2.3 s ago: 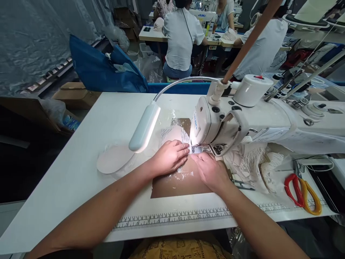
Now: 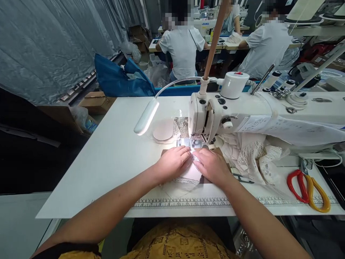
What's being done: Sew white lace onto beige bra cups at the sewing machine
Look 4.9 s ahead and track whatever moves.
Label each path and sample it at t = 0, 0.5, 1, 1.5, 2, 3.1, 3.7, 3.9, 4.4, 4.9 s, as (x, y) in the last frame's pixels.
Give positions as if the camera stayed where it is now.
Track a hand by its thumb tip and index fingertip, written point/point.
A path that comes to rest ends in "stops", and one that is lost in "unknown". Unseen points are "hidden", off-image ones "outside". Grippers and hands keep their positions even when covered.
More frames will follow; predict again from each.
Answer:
beige bra cup with white lace: (186, 173) (179, 168) (179, 162) (177, 162) (175, 159) (174, 156) (175, 157) (177, 156) (177, 155) (178, 150)
left hand: (191, 162)/(192, 156) (187, 159)/(192, 147) (188, 163)/(192, 156) (188, 162)/(191, 155) (187, 157)/(191, 151) (183, 156)/(193, 153) (188, 159)/(193, 153) (188, 157)/(193, 151) (185, 154)/(192, 149) (185, 152)/(192, 147)
right hand: (196, 160)/(193, 156) (196, 156)/(193, 151) (205, 155)/(197, 151) (200, 156)/(194, 157) stops

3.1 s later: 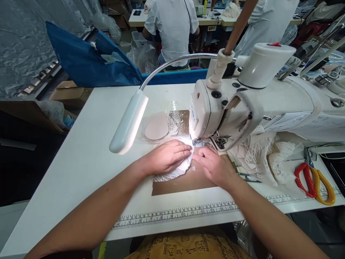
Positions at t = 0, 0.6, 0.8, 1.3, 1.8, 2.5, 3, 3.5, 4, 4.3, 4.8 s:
beige bra cup with white lace: (173, 160) (174, 160) (176, 159) (176, 157) (176, 152) (175, 146) (175, 145) stops
left hand: (185, 159)/(195, 155) (190, 162)/(195, 154) (190, 160)/(195, 152) (186, 156)/(193, 149) (186, 154)/(193, 147) (186, 162)/(190, 158) (185, 155)/(181, 159) (185, 164)/(193, 156) (186, 162)/(192, 152) (184, 165)/(192, 160) (186, 166)/(191, 165)
right hand: (205, 160)/(193, 157) (205, 159)/(196, 159) (204, 155)/(194, 153) (205, 158)/(195, 151) (204, 157)/(193, 151) (206, 158)/(194, 151) (206, 159)/(193, 153) (205, 161)/(192, 157) (205, 159)/(193, 152) (204, 164)/(193, 165) (206, 166)/(194, 166)

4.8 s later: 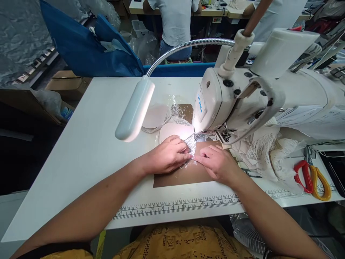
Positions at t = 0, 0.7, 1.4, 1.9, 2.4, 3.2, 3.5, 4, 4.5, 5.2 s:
beige bra cup with white lace: (176, 137) (177, 138) (176, 134) (174, 131) (179, 150) (175, 146) (174, 145) (173, 142) (168, 133) (168, 130)
left hand: (188, 160)/(193, 159) (189, 155)/(196, 148) (187, 150)/(196, 146) (187, 145)/(195, 140) (188, 168)/(188, 149) (194, 162)/(195, 156) (192, 159)/(196, 152) (190, 154)/(196, 147) (181, 144)/(190, 137) (180, 140)/(183, 133)
right hand: (207, 161)/(195, 160) (204, 162)/(198, 164) (205, 154)/(195, 148) (207, 151)/(195, 144) (207, 152)/(200, 147) (200, 161)/(200, 164) (200, 160)/(199, 163) (201, 157)/(197, 158) (204, 153)/(194, 143) (214, 158)/(206, 152)

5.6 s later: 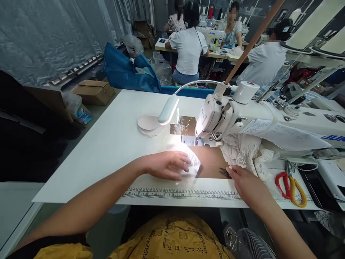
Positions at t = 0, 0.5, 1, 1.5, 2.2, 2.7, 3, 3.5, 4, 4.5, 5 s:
beige bra cup with white lace: (181, 162) (177, 165) (177, 168) (178, 165) (184, 161) (184, 159) (184, 156) (182, 152) (181, 150) (180, 148) (180, 143)
small black thread snips: (226, 173) (229, 174) (198, 156) (202, 154) (202, 154) (198, 159) (196, 159) (198, 161) (197, 162) (196, 163) (196, 160)
left hand: (182, 172)/(190, 169) (183, 156)/(188, 145) (186, 152)/(181, 154) (185, 147)/(180, 151) (195, 147)/(190, 149) (191, 161)/(196, 154) (186, 156)/(196, 149) (187, 152)/(195, 148) (188, 148)/(195, 146) (187, 151)/(196, 150) (187, 148)/(196, 145)
right hand: (239, 179)/(227, 169) (230, 176)/(223, 166) (192, 160)/(194, 159) (195, 160)/(196, 161) (201, 156)/(207, 162) (205, 160)/(197, 156) (204, 160)/(196, 155) (205, 162)/(198, 158) (205, 162)/(196, 155) (206, 162)/(196, 156) (204, 158)/(196, 150)

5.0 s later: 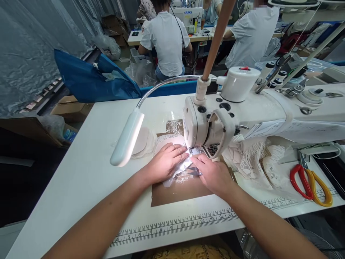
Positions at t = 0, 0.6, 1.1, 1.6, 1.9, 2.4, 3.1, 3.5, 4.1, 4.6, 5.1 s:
beige bra cup with white lace: (141, 141) (141, 141) (141, 141) (141, 141) (141, 141) (141, 141) (141, 141) (141, 141) (141, 141) (141, 141) (165, 171)
beige bra cup with white lace: (171, 158) (173, 211) (173, 210) (175, 209) (182, 199) (173, 204) (175, 198) (168, 222) (174, 231) (176, 225) (205, 222)
small black thread snips: (194, 171) (200, 171) (201, 173) (202, 173) (206, 171) hidden hidden hidden (194, 184) (201, 179) (212, 187)
left hand: (181, 162)/(190, 156) (182, 214)/(189, 185) (182, 183)/(184, 176) (178, 182)/(178, 179) (152, 177)/(155, 172) (166, 200)/(161, 213) (162, 193)/(163, 176) (176, 183)/(177, 187) (183, 191)/(188, 190) (169, 179)/(166, 181) (163, 164)/(164, 165)
right hand: (203, 169)/(192, 161) (193, 173)/(186, 162) (195, 177)/(187, 164) (196, 177)/(188, 167) (201, 172)/(191, 166) (192, 201)/(175, 200) (190, 207)/(174, 201) (189, 216)/(172, 208) (189, 190)/(184, 182) (190, 186)/(186, 176) (207, 188)/(207, 194)

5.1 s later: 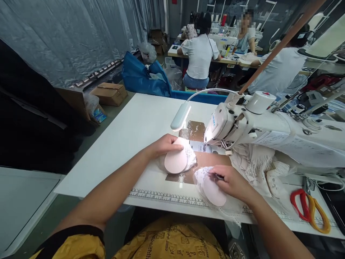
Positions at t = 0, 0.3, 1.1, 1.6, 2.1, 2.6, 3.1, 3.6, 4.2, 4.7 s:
beige bra cup with white lace: (177, 159) (180, 164) (184, 175) (184, 176) (179, 174) (181, 173) (182, 171) (183, 174) (185, 174) (181, 177)
small black thread snips: (218, 177) (203, 161) (202, 160) (202, 162) (202, 162) (204, 162) (199, 160) (196, 162) (205, 161) (224, 176)
left hand: (184, 148)/(182, 151) (187, 154)/(186, 155) (197, 166)/(196, 170) (198, 167)/(192, 171) (180, 164)/(184, 160) (193, 165)/(192, 165) (194, 160)/(195, 162) (196, 166)/(191, 169) (185, 167)/(191, 162) (182, 151)/(185, 154)
right hand: (214, 177)/(213, 181) (196, 163)/(196, 162) (203, 161)/(197, 159) (198, 163)/(196, 164) (196, 165)/(196, 170) (196, 163)/(195, 162) (198, 163)/(196, 161) (196, 163)/(195, 163) (200, 164)/(199, 162) (216, 176)/(219, 180)

